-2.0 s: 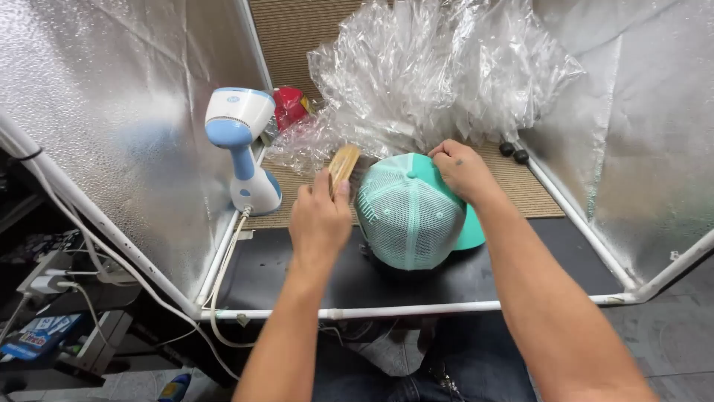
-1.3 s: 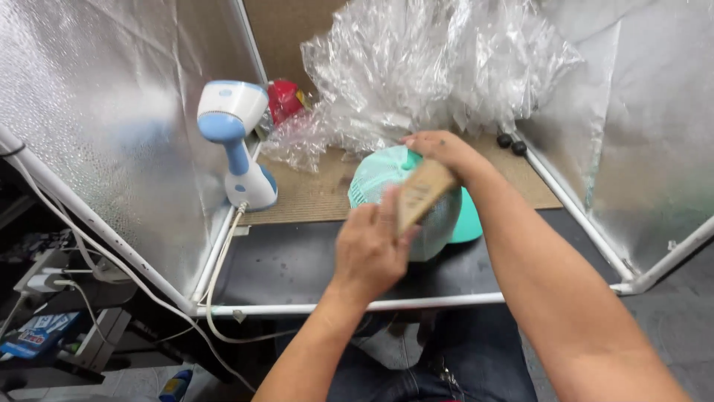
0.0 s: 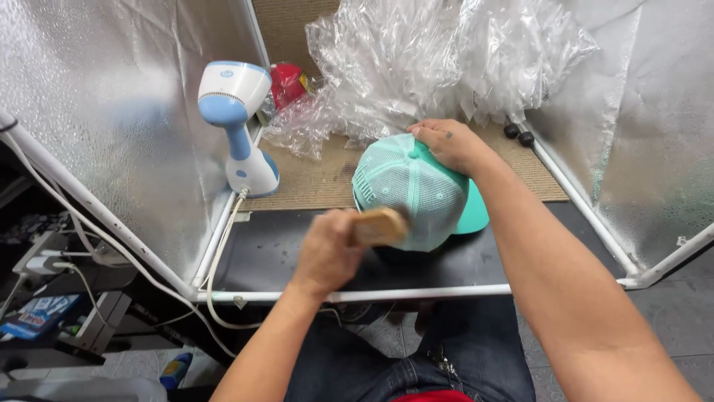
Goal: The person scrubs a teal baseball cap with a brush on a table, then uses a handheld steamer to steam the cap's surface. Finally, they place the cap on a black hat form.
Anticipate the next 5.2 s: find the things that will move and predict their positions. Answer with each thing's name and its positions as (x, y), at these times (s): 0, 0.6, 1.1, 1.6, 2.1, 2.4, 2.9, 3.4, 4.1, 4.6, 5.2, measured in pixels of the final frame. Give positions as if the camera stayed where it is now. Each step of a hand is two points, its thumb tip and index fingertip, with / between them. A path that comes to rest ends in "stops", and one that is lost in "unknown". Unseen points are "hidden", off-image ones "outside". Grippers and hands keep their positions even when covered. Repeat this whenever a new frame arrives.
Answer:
wooden bristle brush: (373, 228) (422, 234) (380, 169) (384, 228) (444, 233) (448, 230) (445, 180) (373, 187) (385, 153) (355, 135) (347, 145)
left hand: (360, 242)/(359, 213) (403, 263)/(397, 216) (378, 198)/(355, 163) (366, 250)/(362, 224) (427, 254)/(430, 215) (435, 255)/(431, 211) (443, 211)/(416, 165) (383, 210)/(350, 186) (390, 177)/(367, 149) (360, 140)/(343, 142) (346, 140)/(334, 150)
right hand: (412, 126)/(408, 129) (414, 123)/(409, 126) (415, 127)/(409, 131) (414, 128)/(408, 130) (415, 131)/(405, 134) (415, 135)/(407, 137) (417, 132)/(411, 128) (413, 128)/(412, 128) (428, 139)/(435, 137) (427, 156)/(432, 146) (432, 151)/(434, 142)

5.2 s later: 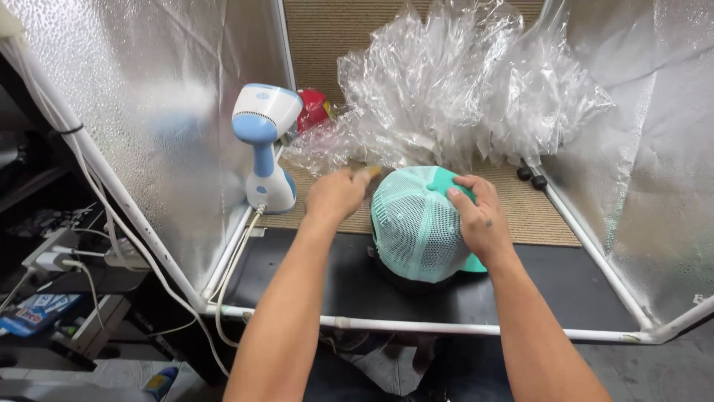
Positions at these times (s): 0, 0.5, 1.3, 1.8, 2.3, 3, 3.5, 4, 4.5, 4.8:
wooden bristle brush: (367, 176) (434, 162) (361, 210) (352, 199) (354, 200) (358, 196) (347, 199) (397, 208) (410, 224) (438, 231)
teal mesh baseball cap: (424, 223) (423, 230) (423, 223) (423, 223) (423, 223) (438, 234) (430, 225) (433, 225) (436, 224) (429, 217)
black hat form: (418, 284) (418, 284) (418, 284) (418, 284) (418, 284) (434, 299) (431, 290) (457, 281) stops
left hand: (368, 173)/(354, 180) (432, 166)/(421, 163) (361, 205)/(353, 214) (346, 206)/(338, 203) (346, 201)/(340, 201) (337, 192)/(351, 188) (339, 204)/(342, 205) (398, 240)/(379, 211) (413, 256)/(392, 223) (440, 264)/(426, 233)
right hand: (452, 192)/(453, 183) (454, 197)/(457, 185) (454, 191)/(455, 182) (452, 193)/(454, 183) (452, 190)/(454, 180) (490, 233)/(498, 214) (459, 176)/(456, 190) (451, 167)/(448, 167) stops

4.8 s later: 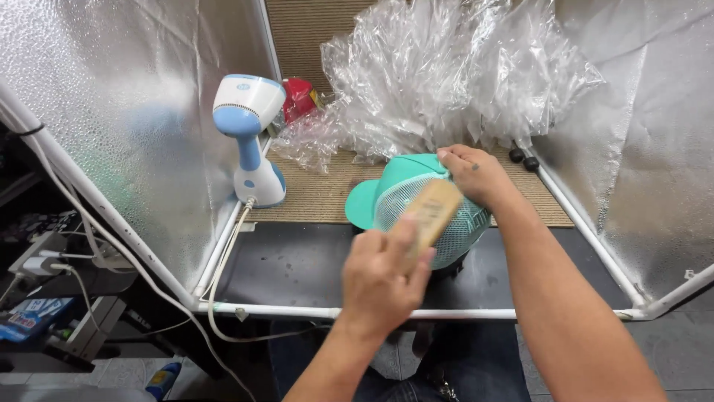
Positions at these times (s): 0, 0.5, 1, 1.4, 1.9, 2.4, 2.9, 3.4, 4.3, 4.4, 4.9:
wooden bristle brush: (426, 221) (362, 197) (366, 207) (405, 232) (418, 265) (363, 186) (365, 173) (383, 164) (426, 188) (474, 239) (378, 176)
left hand: (429, 254)/(414, 223) (374, 220)/(350, 202) (378, 237)/(345, 208) (407, 265)/(379, 232) (409, 285)/(393, 252) (371, 202)/(337, 183) (372, 184)/(348, 180) (383, 174)/(372, 176) (426, 215)/(404, 185) (470, 268)/(456, 214) (383, 201)/(353, 180)

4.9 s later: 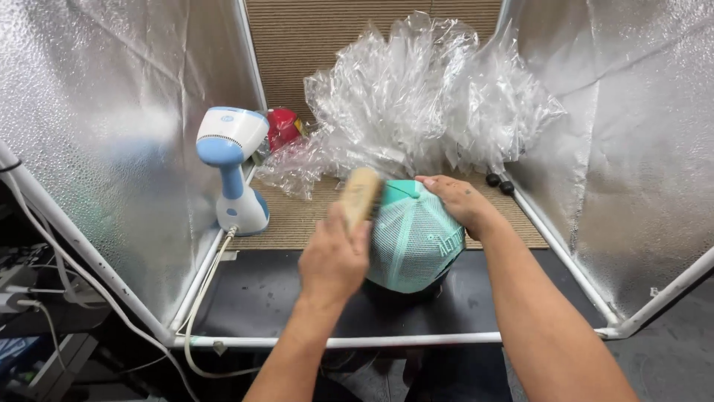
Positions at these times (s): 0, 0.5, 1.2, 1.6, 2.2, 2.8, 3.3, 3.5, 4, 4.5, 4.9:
wooden bristle brush: (359, 201) (345, 230) (329, 237) (371, 215) (347, 200) (429, 237) (386, 206) (431, 216) (347, 223) (325, 254) (325, 237)
left hand: (365, 226)/(335, 205) (353, 254)/(322, 228) (334, 260)/(307, 238) (372, 236)/(344, 208) (338, 204)/(340, 200) (430, 269)/(400, 225) (391, 224)/(363, 201) (424, 246)/(404, 207) (356, 247)/(330, 226) (332, 273)/(307, 270) (328, 242)/(313, 251)
right hand: (426, 177)/(416, 177) (425, 175)/(417, 176) (424, 180)/(416, 179) (426, 181)/(417, 180) (456, 173)/(453, 187) (419, 179)/(421, 180) (427, 178)/(423, 180) (427, 176)/(421, 181) (429, 176)/(426, 178) stops

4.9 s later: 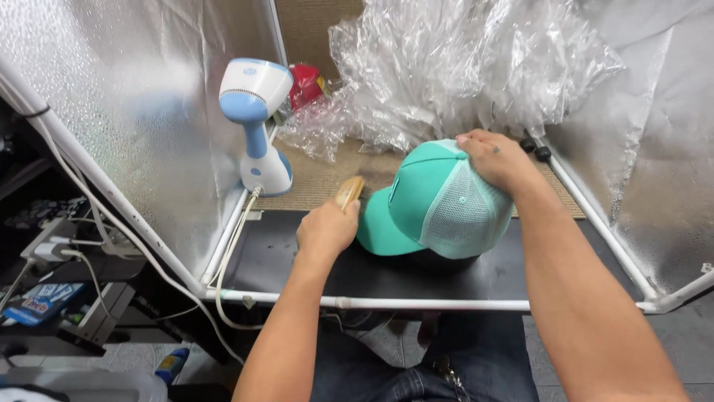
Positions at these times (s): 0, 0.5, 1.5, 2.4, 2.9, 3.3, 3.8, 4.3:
wooden bristle brush: (349, 198) (383, 181) (384, 194) (374, 180) (366, 162) (376, 171) (432, 216) (413, 209)
black hat form: (442, 262) (442, 262) (442, 262) (442, 262) (442, 262) (442, 261) (471, 246) (471, 246)
left hand: (353, 203)/(336, 212) (379, 206)/(356, 178) (379, 215)/(363, 186) (371, 204)/(352, 171) (371, 165)/(352, 164) (371, 177)/(371, 175) (435, 247)/(400, 204) (410, 234)/(392, 197)
right hand: (466, 139)/(459, 141) (463, 138)/(456, 139) (462, 139)/(455, 141) (462, 138)/(456, 140) (464, 139)/(456, 140) (479, 165)/(492, 158) (447, 132)/(447, 131) (456, 137)/(452, 138)

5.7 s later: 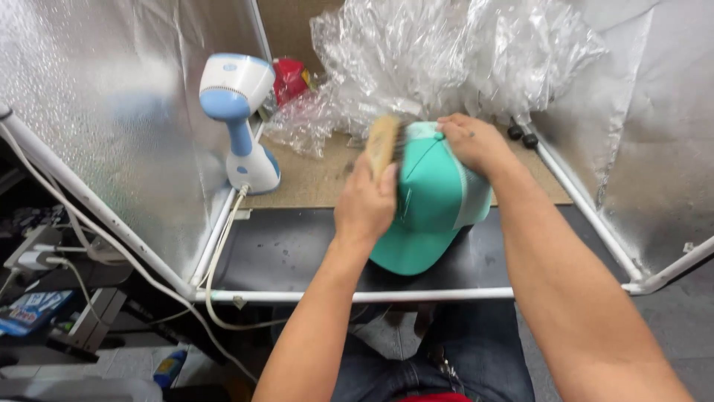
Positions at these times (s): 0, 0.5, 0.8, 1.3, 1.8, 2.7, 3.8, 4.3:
wooden bristle brush: (384, 151) (359, 175) (403, 151) (361, 190) (339, 194) (383, 221) (327, 174) (329, 160)
left hand: (392, 165)/(367, 156) (367, 185)/(354, 193) (407, 175)/(382, 152) (370, 200)/(348, 202) (337, 212)/(318, 198) (372, 236)/(374, 202) (312, 176)/(317, 182) (343, 152)/(328, 154)
right hand: (445, 122)/(441, 126) (444, 126)/(437, 128) (446, 124)/(441, 127) (449, 123)/(443, 127) (448, 124)/(442, 128) (450, 129)/(445, 135) (490, 162)/(503, 157) (477, 190)/(494, 189)

